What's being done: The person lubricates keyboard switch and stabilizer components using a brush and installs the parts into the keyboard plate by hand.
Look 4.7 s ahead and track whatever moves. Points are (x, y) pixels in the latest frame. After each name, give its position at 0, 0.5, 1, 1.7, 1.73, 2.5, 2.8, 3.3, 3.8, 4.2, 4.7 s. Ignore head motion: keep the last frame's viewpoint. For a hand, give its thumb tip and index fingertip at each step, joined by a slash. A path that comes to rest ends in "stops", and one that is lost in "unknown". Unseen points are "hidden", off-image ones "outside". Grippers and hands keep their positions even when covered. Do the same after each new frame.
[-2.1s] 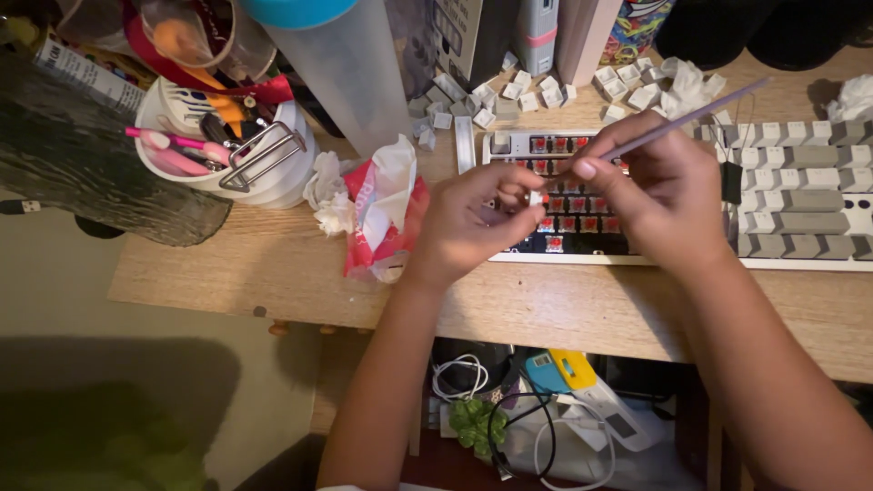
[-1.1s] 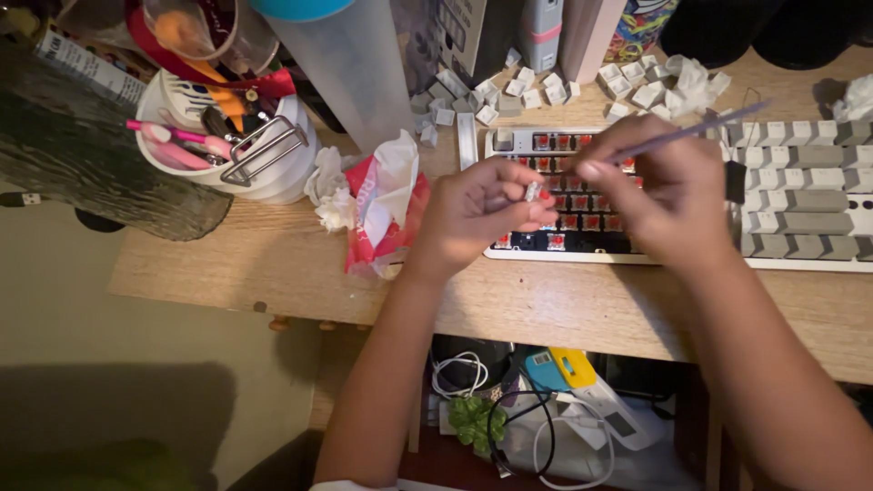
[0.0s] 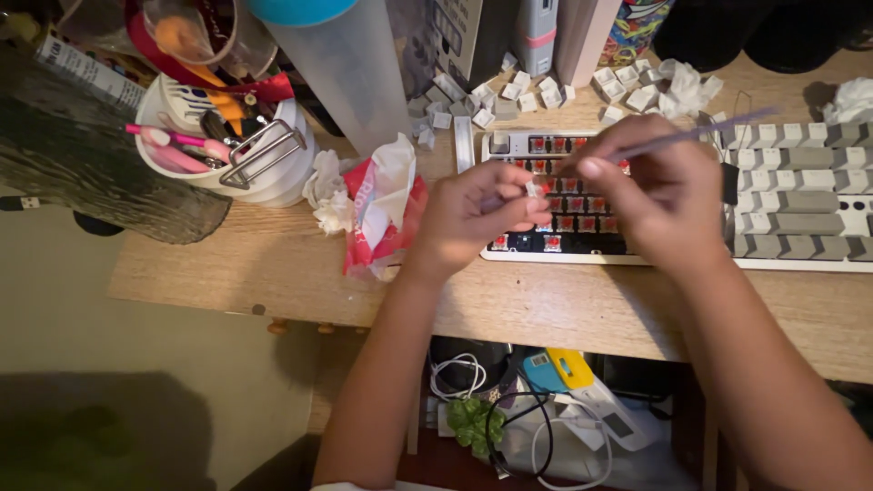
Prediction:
thin purple brush: (662, 143) (649, 171) (671, 149) (663, 158) (655, 159) (648, 142) (575, 153) (570, 173) (588, 158) (571, 165) (567, 183)
red-stem keyboard switch: (535, 190) (530, 190) (522, 184) (534, 196) (535, 196) (538, 193) (545, 204) (537, 224) (558, 217) (549, 222) (538, 227)
left hand: (525, 202)/(532, 181) (524, 201)/(532, 187) (516, 194)/(523, 170) (535, 210)/(540, 196) (537, 212)/(541, 199) (538, 211)/(542, 180) (542, 222)/(540, 187) (538, 247)/(539, 204) (550, 237)/(549, 202) (528, 224)/(528, 209) (534, 235)/(532, 219)
right hand: (587, 165)/(595, 163) (579, 187)/(587, 182) (598, 177)/(599, 166) (587, 186)/(588, 183) (587, 180)/(588, 178) (585, 153)/(582, 151) (565, 183)/(550, 185) (553, 220)/(543, 214) (570, 198)/(559, 202) (550, 216)/(541, 209) (546, 229)/(537, 208)

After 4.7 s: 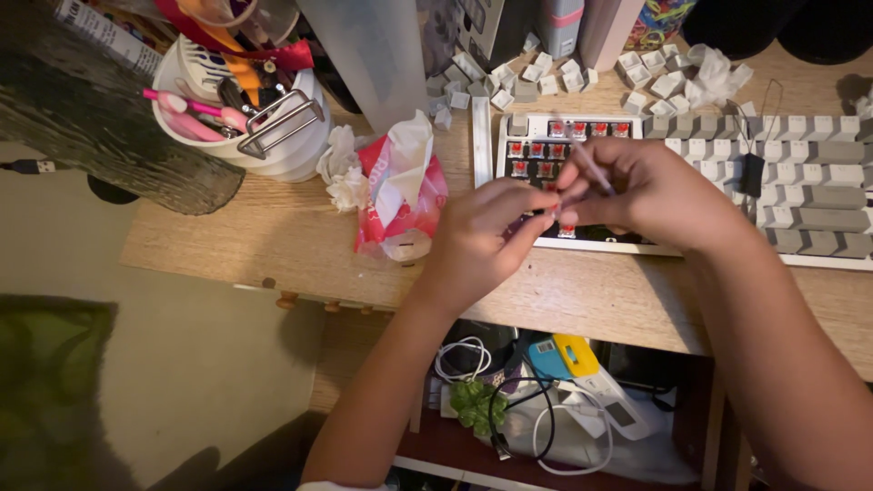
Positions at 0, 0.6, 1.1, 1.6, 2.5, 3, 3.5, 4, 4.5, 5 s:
thin purple brush: (589, 165) (579, 158) (554, 164) (544, 168) (552, 174) (826, 132) (844, 130) (820, 151) (793, 174) (793, 174)
red-stem keyboard switch: (555, 210) (547, 224) stops
black wire keycap and switch puller: (752, 175) (752, 175) (752, 175) (752, 175) (752, 175) (770, 159) (757, 157) (657, 143) (532, 186) (546, 190)
left hand: (553, 217)/(552, 200) (547, 227)/(538, 222) (538, 223)/(533, 213) (535, 227)/(530, 222) (541, 227)/(536, 224) (771, 178)/(729, 176) (742, 174)/(722, 171) (644, 179)/(624, 178) (517, 215)/(504, 207) (511, 214)/(512, 196)
right hand: (564, 212)/(556, 190) (573, 206)/(565, 183) (560, 219)/(559, 189) (557, 220)/(553, 187) (561, 218)/(551, 171) (808, 167)/(814, 136) (795, 169)/(794, 150) (640, 169)/(634, 186) (542, 211)/(528, 183) (540, 221)/(535, 197)

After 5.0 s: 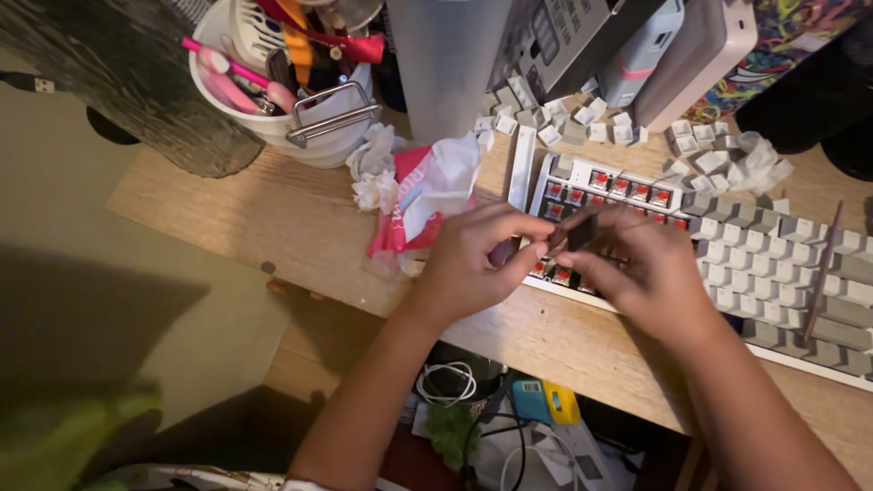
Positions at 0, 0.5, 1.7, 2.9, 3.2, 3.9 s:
black wire keycap and switch puller: (581, 233) (571, 254) stops
left hand: (541, 248)/(545, 230) (538, 256)/(540, 241) (536, 258)/(541, 242) (528, 268)/(541, 250) (528, 264)/(540, 247) (545, 266)/(538, 249)
right hand: (567, 261)/(567, 236) (554, 278)/(565, 245) (564, 273)/(565, 244) stops

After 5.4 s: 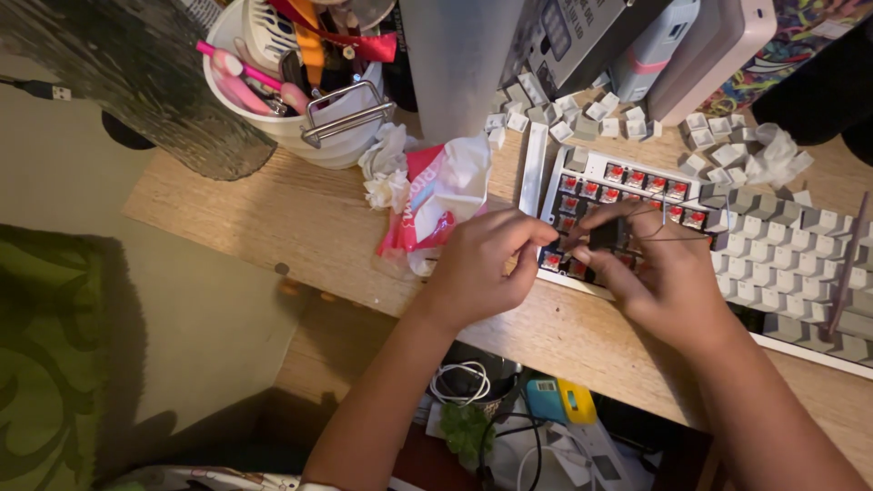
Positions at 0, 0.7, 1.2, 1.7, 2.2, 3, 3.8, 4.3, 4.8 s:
thin purple brush: (848, 266) (848, 266) (848, 266) (848, 266) (848, 266) hidden (869, 206) outside outside
red-stem keyboard switch: (551, 261) hidden hidden (562, 258) (603, 239) outside (844, 214) (853, 234) (852, 222)
black wire keycap and switch puller: (607, 235) (590, 234) (589, 233) (599, 238) (659, 199) outside stops
left hand: (535, 244)/(548, 235) (538, 255)/(547, 239) (542, 255)/(544, 244) (557, 276)/(548, 235) (612, 248)/(600, 225) (863, 214)/outside (819, 230)/(836, 202) (829, 247)/(848, 221) (831, 242)/(853, 215)
right hand: (589, 256)/(591, 227) (576, 256)/(579, 227) (571, 255)/(578, 226) (582, 256)/(587, 234) (635, 225)/(650, 197) outside (845, 255)/(869, 247) outside outside

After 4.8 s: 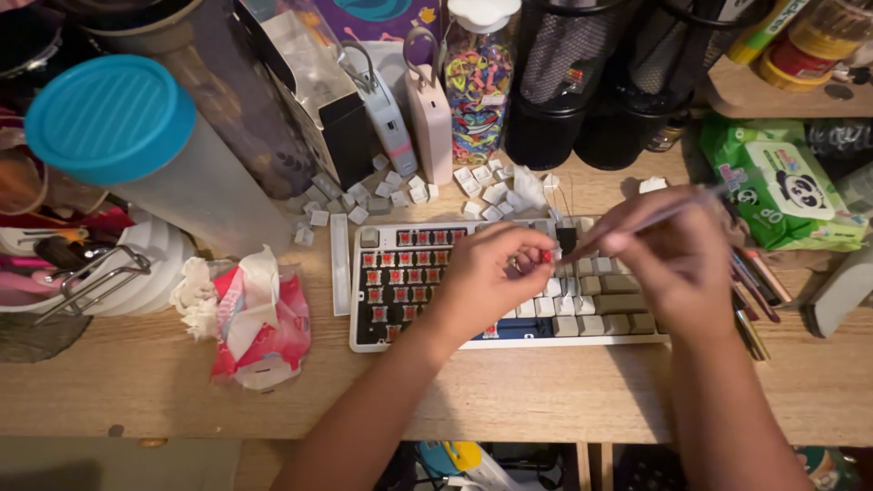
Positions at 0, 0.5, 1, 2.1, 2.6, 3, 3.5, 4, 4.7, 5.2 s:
thin purple brush: (644, 222) (649, 223) (696, 218) (659, 209) (675, 208) (670, 219) (681, 226) (664, 226) (664, 219) (686, 214)
red-stem keyboard switch: (547, 255) (544, 254) (553, 263) (558, 268) (561, 276) (558, 273) (558, 271) (553, 261) stops
left hand: (551, 270)/(553, 247) (548, 270)/(550, 247) (553, 276)/(555, 254) (561, 282)/(562, 260) (560, 282)/(557, 265) (563, 285)/(554, 261) (563, 282)/(554, 258) (559, 280)/(555, 252) (555, 282)/(554, 258) (559, 279)/(563, 251)
right hand: (608, 237)/(626, 233) (594, 234)/(618, 225) (625, 226)/(645, 223) (589, 259)/(599, 248) (596, 248)/(616, 236) (590, 257)/(610, 247) (594, 259)/(613, 253) (586, 261)/(598, 257) (587, 249)/(602, 241) (602, 233)/(617, 234)

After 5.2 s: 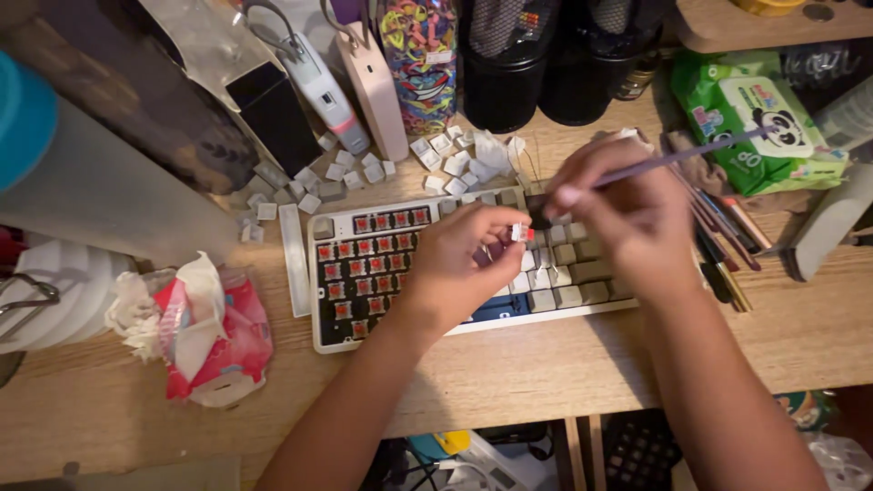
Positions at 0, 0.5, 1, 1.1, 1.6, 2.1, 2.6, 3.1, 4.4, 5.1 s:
thin purple brush: (648, 165) (653, 173) (646, 174) (642, 171) (666, 167) (652, 186) (616, 200) (601, 198) (625, 165) (367, 242)
red-stem keyboard switch: (521, 232) (516, 227) (518, 223) (510, 220) (513, 227) (515, 226) (512, 227) (511, 227) (508, 236) (314, 316)
left hand: (523, 249)/(525, 218) (516, 246)/(525, 219) (513, 246)/(517, 220) (512, 236)/(510, 210) (522, 242)/(515, 212) (521, 243)/(512, 213) (514, 242)/(506, 212) (515, 249)/(509, 224) (512, 247)/(508, 222) (318, 329)/(312, 289)
right hand: (563, 195)/(578, 195) (562, 209)/(574, 203) (557, 207)/(570, 197) (556, 208)/(572, 198) (565, 208)/(584, 200) (555, 219)/(568, 217) (532, 236)/(544, 234) (530, 228)/(536, 225) (550, 194)/(567, 181) (365, 282)/(356, 275)

